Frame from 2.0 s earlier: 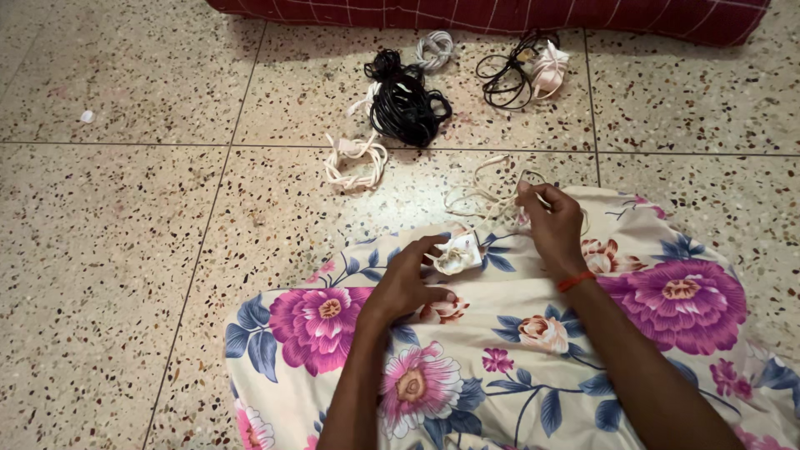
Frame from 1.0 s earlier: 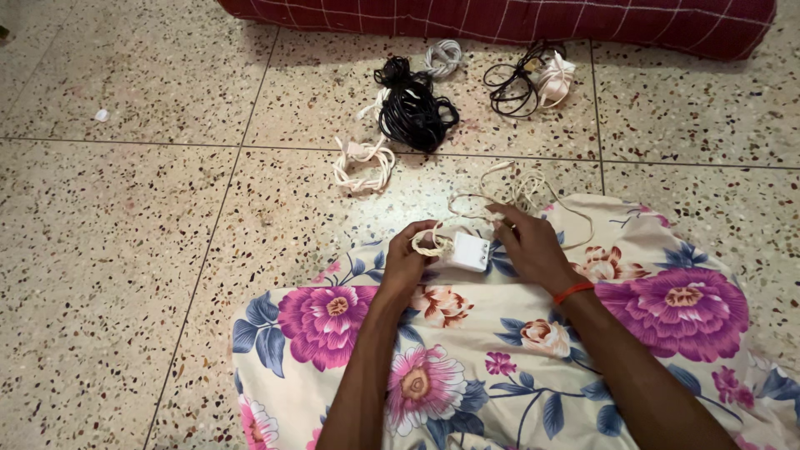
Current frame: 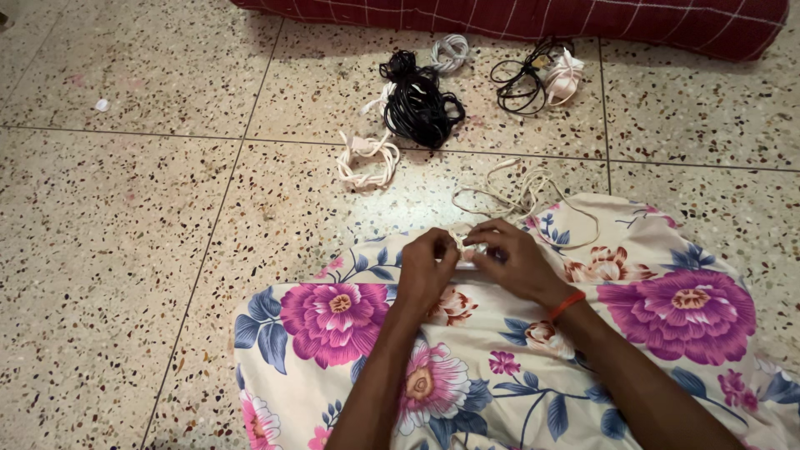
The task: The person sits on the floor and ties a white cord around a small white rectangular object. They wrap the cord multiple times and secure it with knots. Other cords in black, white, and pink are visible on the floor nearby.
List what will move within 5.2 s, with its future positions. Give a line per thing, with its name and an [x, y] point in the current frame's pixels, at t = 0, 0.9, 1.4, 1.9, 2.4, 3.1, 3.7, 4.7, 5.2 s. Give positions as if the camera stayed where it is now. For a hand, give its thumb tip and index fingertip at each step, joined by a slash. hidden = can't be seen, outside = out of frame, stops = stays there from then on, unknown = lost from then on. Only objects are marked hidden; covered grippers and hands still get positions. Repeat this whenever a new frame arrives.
long off-white cord: [512, 202] [516, 205] [515, 205] [514, 205] [507, 207] [507, 211] [502, 213] stops
left hand: [453, 247]/[451, 241] [440, 227]/[437, 244] [463, 264]/[475, 244] [457, 258]/[468, 243] [381, 230]/[384, 222] [458, 248]/[460, 236] [375, 223]/[372, 221] [475, 241]/[460, 241] [392, 216]/[400, 215]
right hand: [470, 258]/[468, 241] [480, 244]/[487, 239] [479, 246]/[487, 239] [477, 250]/[482, 241] [480, 243]/[485, 234] [477, 246]/[481, 240] [479, 241]/[484, 238] [477, 245]/[481, 240] [477, 242]/[479, 231]

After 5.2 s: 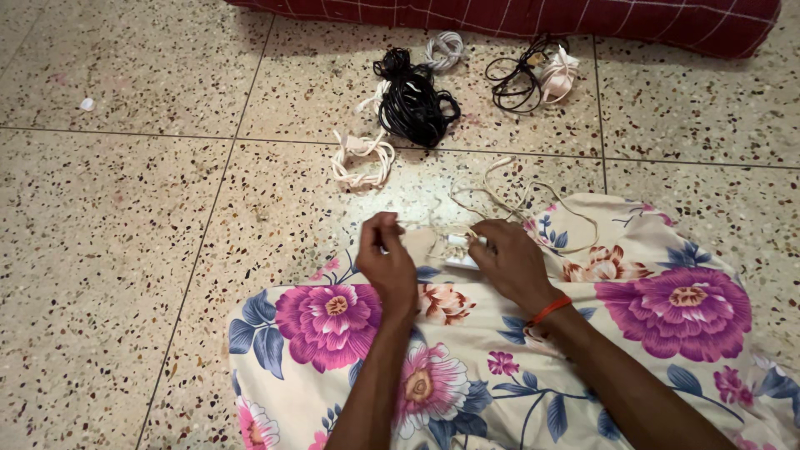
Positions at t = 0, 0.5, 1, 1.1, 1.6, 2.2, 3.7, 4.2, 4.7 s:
long off-white cord: [495, 212] [483, 215] [480, 219] [478, 218] [460, 222] [465, 220] [448, 222] [406, 220] [395, 221]
left hand: [388, 218]/[395, 217] [376, 245]/[357, 215] [458, 252]/[462, 235] [451, 251]/[458, 231] [361, 246]/[349, 222] [460, 259]/[463, 250] [447, 247]/[438, 224] [343, 218]/[339, 207] [448, 244]/[440, 222]

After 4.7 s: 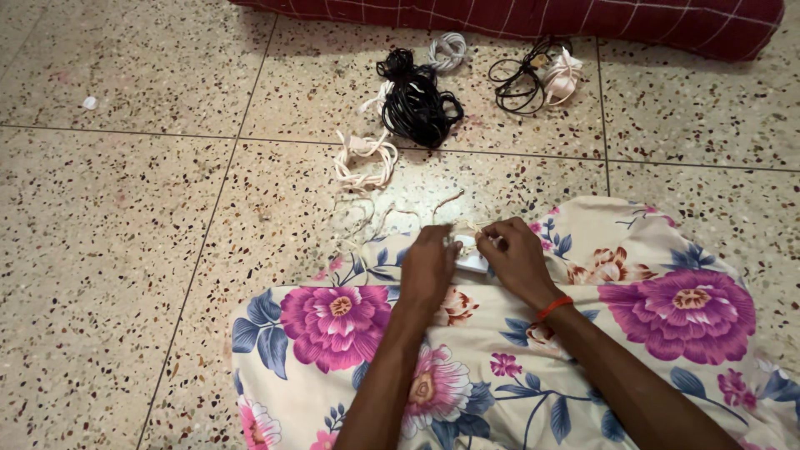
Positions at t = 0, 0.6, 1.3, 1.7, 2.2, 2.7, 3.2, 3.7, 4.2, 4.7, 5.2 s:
long off-white cord: [400, 220] [372, 227] [391, 225] [395, 226] [398, 224] [404, 222] [412, 223] [434, 227] [439, 227] [438, 227] [445, 231]
left hand: [453, 243]/[445, 221] [270, 244]/[270, 239] [433, 251]/[442, 222] [445, 264]/[438, 243] [458, 261]/[432, 221] [437, 243]/[434, 231] [439, 246]/[438, 239] [436, 238]/[436, 225] [439, 235]/[439, 221] [450, 238]/[449, 230] [460, 251]/[457, 232]
right hand: [479, 239]/[485, 236] [482, 236]/[487, 236] [480, 236]/[483, 236] [477, 236]/[474, 235] [469, 264]/[453, 240] [451, 272]/[455, 255] [458, 260]/[461, 258] [534, 227]/[508, 199] [494, 220]/[479, 206] [467, 247]/[469, 235] [462, 239]/[472, 231]

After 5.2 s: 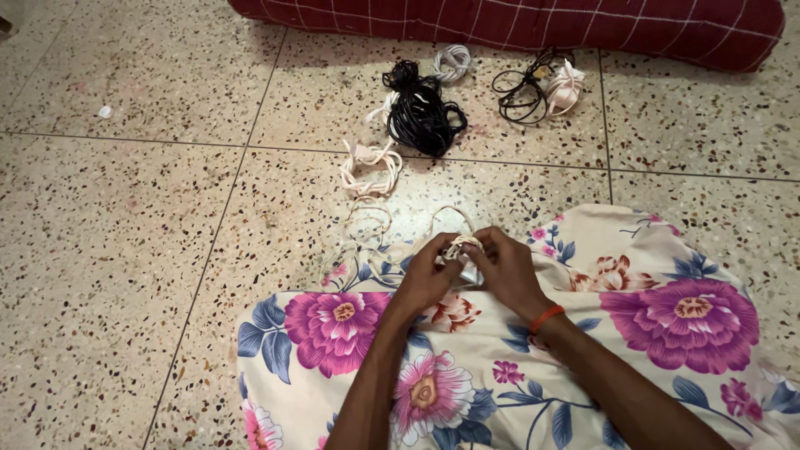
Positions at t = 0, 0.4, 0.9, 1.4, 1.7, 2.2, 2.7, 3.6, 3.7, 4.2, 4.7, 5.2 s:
long off-white cord: [448, 240] [443, 235] [442, 238] [440, 237] [437, 235] [437, 234] [437, 236] [442, 240] [441, 240] [472, 240] [442, 245] [442, 245]
left hand: [463, 260]/[460, 241] [458, 255]/[456, 232] [447, 263]/[463, 252] [437, 269]/[448, 266] [442, 272]/[451, 260] [453, 267]/[447, 256] [430, 255]/[434, 232] [429, 246]/[426, 231] [429, 246]/[425, 231] [419, 245]/[421, 233] [427, 249]/[424, 235] [430, 250]/[428, 237]
right hand: [464, 248]/[474, 240] [471, 252]/[469, 241] [504, 229]/[500, 219] [485, 256]/[483, 238] [475, 271]/[477, 260] [475, 262]/[483, 256] [467, 290]/[476, 268] [462, 285]/[463, 264] [456, 280]/[456, 265] [562, 196]/[549, 212] [460, 282]/[462, 274] [446, 278]/[450, 265]

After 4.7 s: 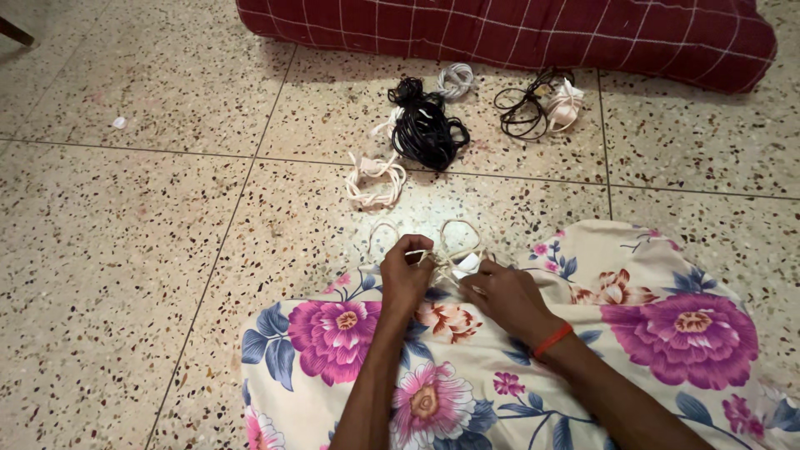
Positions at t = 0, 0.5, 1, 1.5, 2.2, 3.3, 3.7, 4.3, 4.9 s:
long off-white cord: [446, 255] [446, 255] [500, 252] [455, 257] [517, 252] [531, 259] [492, 264] [523, 256] [574, 249]
right hand: [464, 292]/[466, 285] [450, 288]/[454, 275] [538, 223]/[521, 227] [468, 289]/[466, 269] [552, 215]/[540, 211] [554, 222]/[546, 226] [482, 275]/[481, 251] [548, 214]/[519, 221] [607, 191]/[646, 187]

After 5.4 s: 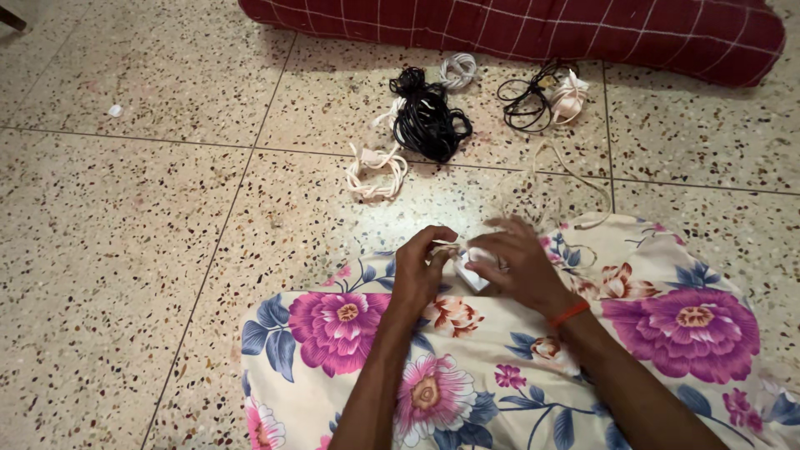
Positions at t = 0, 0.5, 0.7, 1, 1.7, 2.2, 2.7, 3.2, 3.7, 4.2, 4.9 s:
long off-white cord: [538, 212] [541, 211] [541, 211] [538, 215] [535, 214] [536, 216] [527, 216] [527, 216] [516, 224] stops
left hand: [451, 252]/[451, 237] [465, 265]/[461, 252] [470, 272]/[467, 255] [470, 261]/[463, 246] [458, 246]/[451, 247] [456, 246]/[446, 246] [441, 237]/[439, 234] [444, 238]/[443, 239] [432, 234]/[437, 241] [449, 238]/[449, 248] [436, 235]/[439, 242]
right hand: [478, 265]/[479, 242] [481, 246]/[478, 234] [476, 247]/[474, 235] [476, 265]/[465, 244] [467, 255]/[474, 238] [459, 267]/[462, 255] [503, 242]/[500, 237] [483, 254]/[485, 237] [537, 243]/[529, 253] [473, 273]/[477, 254] [503, 235]/[502, 235]

